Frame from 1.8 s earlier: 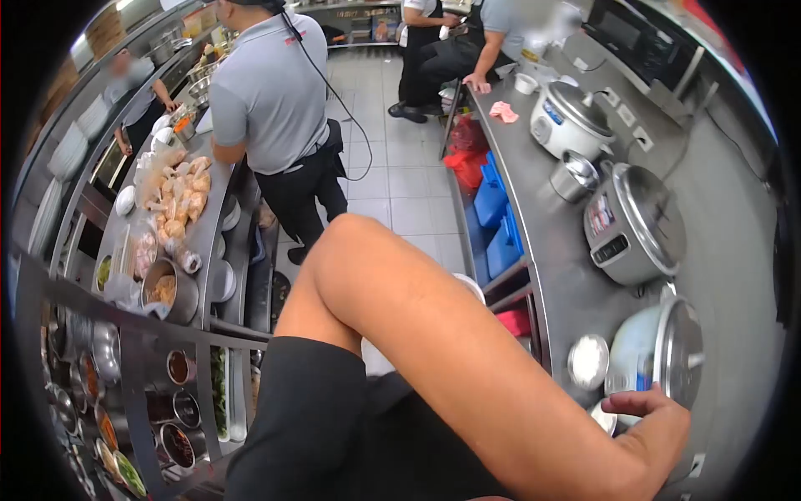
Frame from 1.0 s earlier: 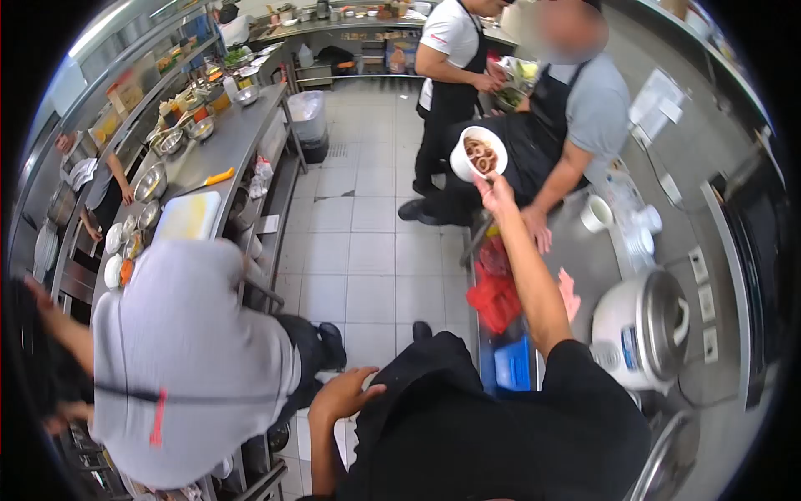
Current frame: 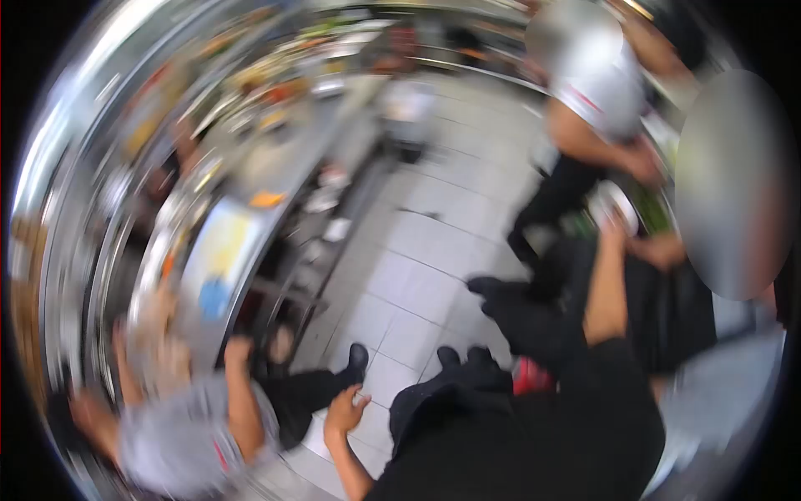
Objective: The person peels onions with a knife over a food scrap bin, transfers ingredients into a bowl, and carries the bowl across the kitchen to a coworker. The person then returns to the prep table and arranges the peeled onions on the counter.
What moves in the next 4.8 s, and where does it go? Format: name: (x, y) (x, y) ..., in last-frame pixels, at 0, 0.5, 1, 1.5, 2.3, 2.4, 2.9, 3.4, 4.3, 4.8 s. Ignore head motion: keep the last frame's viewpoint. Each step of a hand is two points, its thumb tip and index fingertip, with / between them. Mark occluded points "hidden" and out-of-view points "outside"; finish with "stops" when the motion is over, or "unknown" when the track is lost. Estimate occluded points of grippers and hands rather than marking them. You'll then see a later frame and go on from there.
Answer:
white bowl of squid rings: (612, 207) (620, 213) (622, 195) (658, 215) (396, 246) (382, 233) (436, 135) (471, 65) hidden hidden
left hand: (369, 396)/(359, 386) (370, 399)/(363, 389) (370, 393)/(364, 386) (365, 399)/(360, 393) (367, 314)/(362, 313) (347, 258)/(350, 263) (423, 128)/(430, 139) (463, 59)/(465, 66) (548, 48)/(550, 47) (467, 130)/(468, 139)
right hand: (610, 198)/(610, 192) (619, 210)/(620, 216) (619, 200)/(622, 202) (659, 208)/(656, 217) (410, 259)/(411, 260) (398, 241)/(400, 243) (448, 137)/(452, 141) (520, 122)/(521, 129) (470, 108)/(465, 114) (420, 128)/(418, 131)

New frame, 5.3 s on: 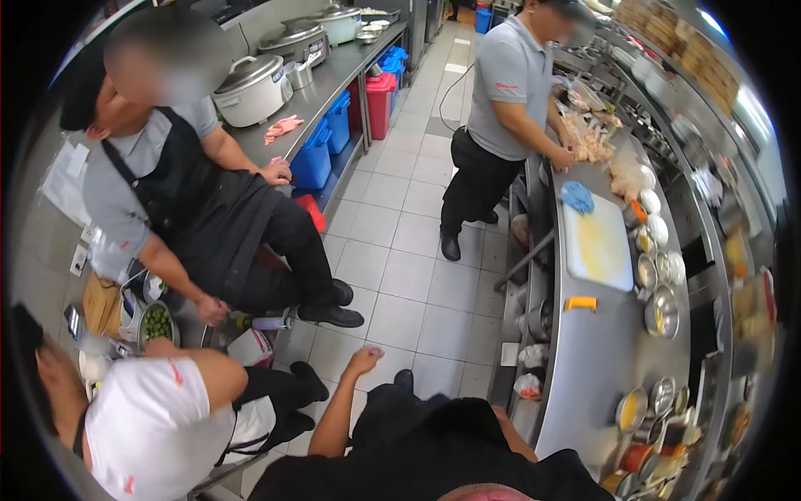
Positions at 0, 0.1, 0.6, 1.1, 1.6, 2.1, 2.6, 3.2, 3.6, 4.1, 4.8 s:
pink cloth: (283, 128) (283, 128) (283, 128) (340, 85) (362, 38) hidden hidden hidden hidden hidden hidden
left hand: (383, 351)/(379, 348) (397, 305)/(394, 304) (296, 128)/(286, 123) (337, 82)/(334, 89) (387, 40)/(384, 38) (444, 43)/(443, 44) (442, 46)/(441, 47) (467, 34)/(466, 37) (478, 27)/(477, 29) (488, 31)/(487, 33) (494, 29)/(494, 31)
right hand: (482, 405)/(482, 407) (486, 394)/(484, 397) (453, 205)/(454, 210) (417, 103)/(421, 109) (452, 69)/(454, 76) (474, 85)/(476, 87) (491, 75)/(493, 78) (516, 30)/(520, 32) (528, 37)/(530, 39) (562, 4)/(564, 7) outside

